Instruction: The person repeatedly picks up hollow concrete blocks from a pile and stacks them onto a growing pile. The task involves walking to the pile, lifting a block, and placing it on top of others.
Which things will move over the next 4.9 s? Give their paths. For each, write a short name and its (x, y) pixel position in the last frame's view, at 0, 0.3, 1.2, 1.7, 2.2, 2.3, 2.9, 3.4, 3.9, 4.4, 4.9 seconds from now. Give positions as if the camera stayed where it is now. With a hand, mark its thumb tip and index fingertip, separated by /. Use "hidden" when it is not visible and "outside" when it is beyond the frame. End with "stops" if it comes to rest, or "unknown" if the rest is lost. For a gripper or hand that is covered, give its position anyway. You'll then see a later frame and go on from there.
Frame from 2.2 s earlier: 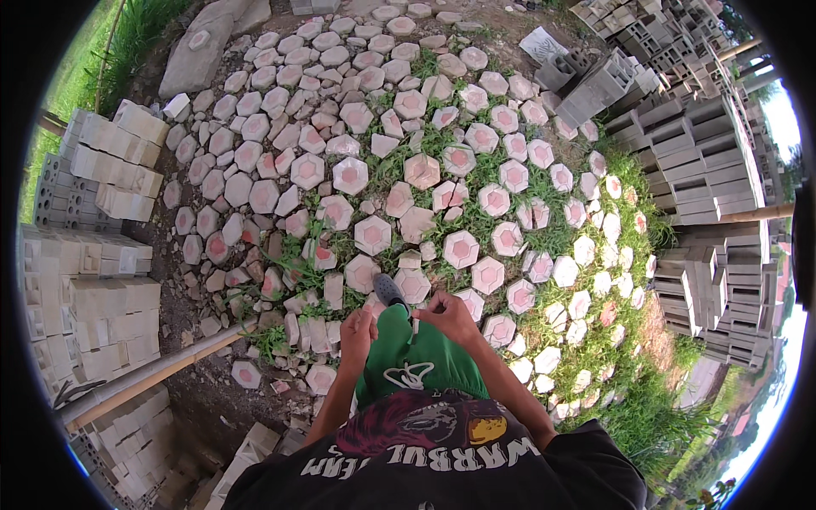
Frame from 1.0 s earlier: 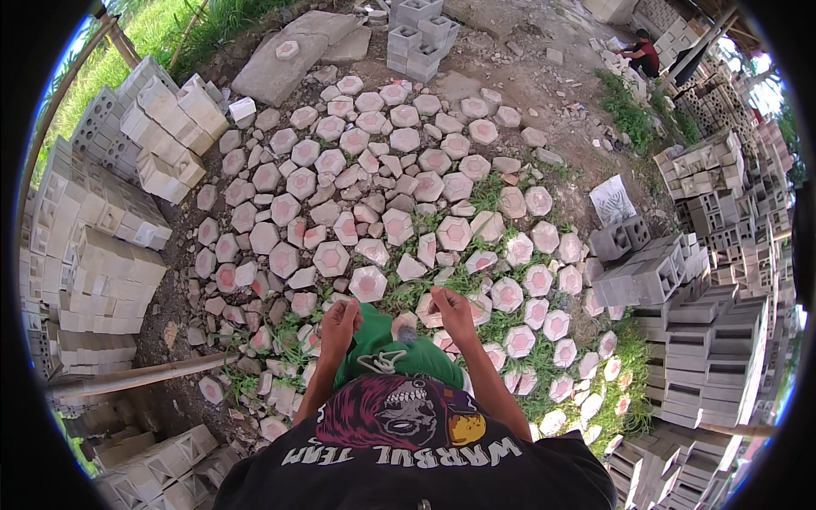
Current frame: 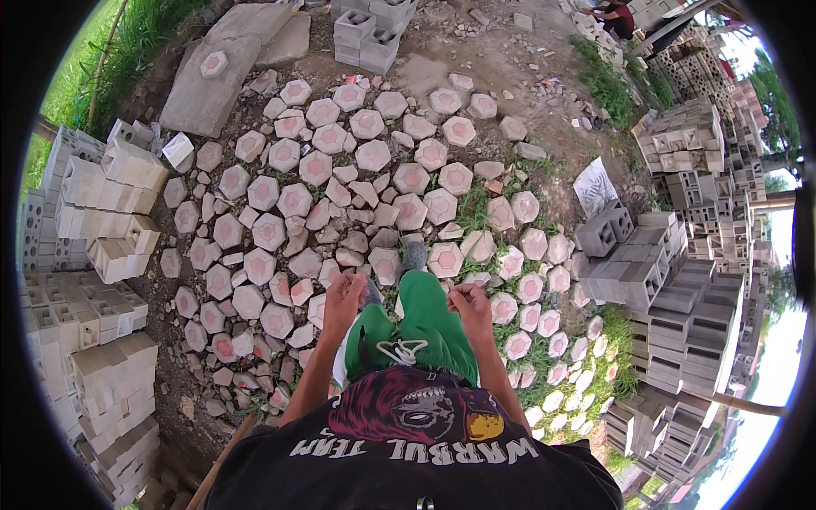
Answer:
left hand: (360, 276)/(364, 285) (366, 231)/(370, 241) (405, 82)/(406, 92) (354, 21)/(356, 29) (330, 18)/(333, 24) (326, 12)/(329, 18) outside outside/(330, 3) (346, 28)/(343, 29) (343, 34)/(342, 35) (334, 37)/(334, 38)
right hand: (454, 292)/(453, 289) (446, 231)/(443, 230) (465, 91)/(460, 97) (410, 18)/(407, 25) (369, 3)/(368, 9) outside/(362, 3) outside (366, 6)/(362, 11) (366, 32)/(375, 35) (367, 33)/(377, 35) (357, 40)/(366, 43)

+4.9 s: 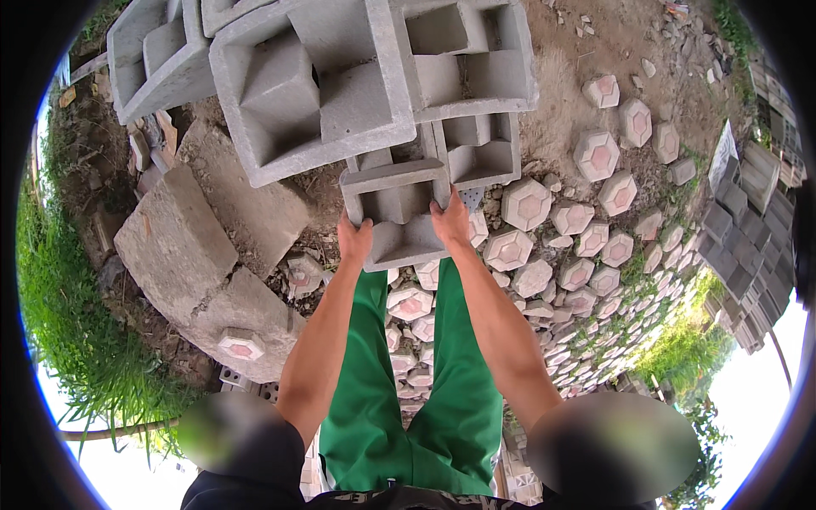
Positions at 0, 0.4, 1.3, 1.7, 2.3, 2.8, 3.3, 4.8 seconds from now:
square gray hollow concrete block: (400, 214) (418, 262) (618, 476) (631, 440) (628, 454) (646, 426) (673, 411) (644, 428)
left hand: (366, 221)/(358, 207) (380, 269)/(365, 249) (679, 461)/(670, 404) (699, 405)/(674, 387) (686, 427)/(665, 419) (688, 407)/(670, 405) (701, 389)/(686, 388) (662, 423)/(651, 418)
right hand: (433, 203)/(449, 180) (464, 253)/(482, 224) (668, 446)/(659, 401) (640, 424)/(630, 397) (608, 453)/(611, 426) (612, 437)/(621, 411) (638, 432)/(646, 410) (616, 439)/(621, 424)

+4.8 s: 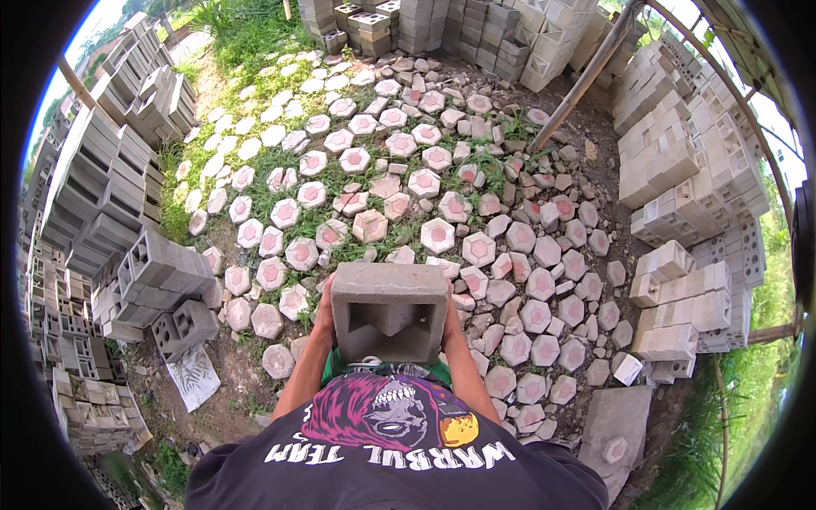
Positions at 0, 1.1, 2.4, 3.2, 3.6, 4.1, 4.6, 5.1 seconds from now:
square gray hollow concrete block: (389, 312) (339, 162) (332, 46) (334, 38) (352, 31) (381, 16) (419, 19) (441, 4)
left hand: (330, 275)/(355, 275) (294, 137)/(316, 141) (315, 30)/(329, 36) (321, 26)/(333, 30) (340, 21)/(351, 27) (373, 4)/(381, 11) (415, 4)/(418, 14) (431, 4)/(434, 11)
right hand: (450, 282)/(425, 284) (388, 135)/(374, 153) (369, 39)/(359, 49) (367, 32)/(360, 41) (383, 27)/(374, 34) (411, 17)/(404, 23) (440, 27)/(439, 33) unknown

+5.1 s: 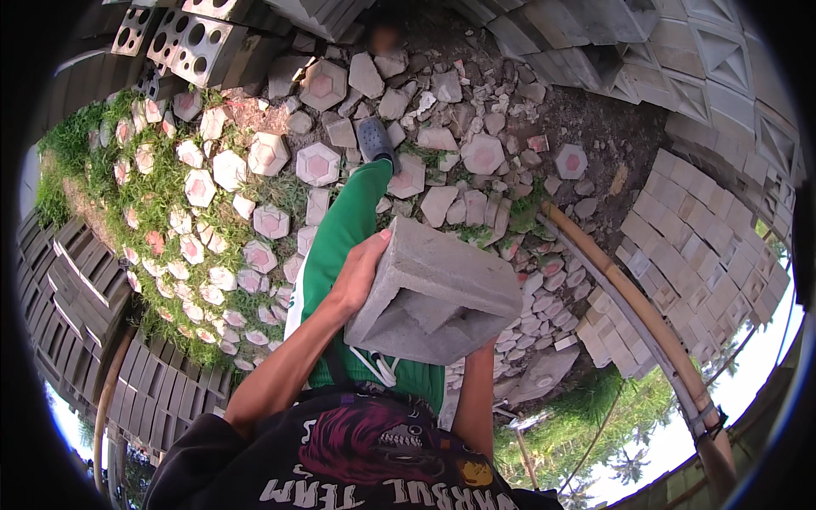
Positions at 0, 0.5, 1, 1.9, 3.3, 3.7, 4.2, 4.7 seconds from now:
square gray hollow concrete block: (433, 293) (456, 205) (464, 104) (423, 32) (423, 28) (421, 25) (403, 6) (407, 6)
left hand: (383, 232)/(402, 245) (382, 147)/(404, 161) (417, 68)/(429, 80) (398, 3)/(403, 10) (410, 39)/(406, 44) (406, 35)/(404, 36) (387, 15)/(382, 16) (391, 12)/(386, 14)

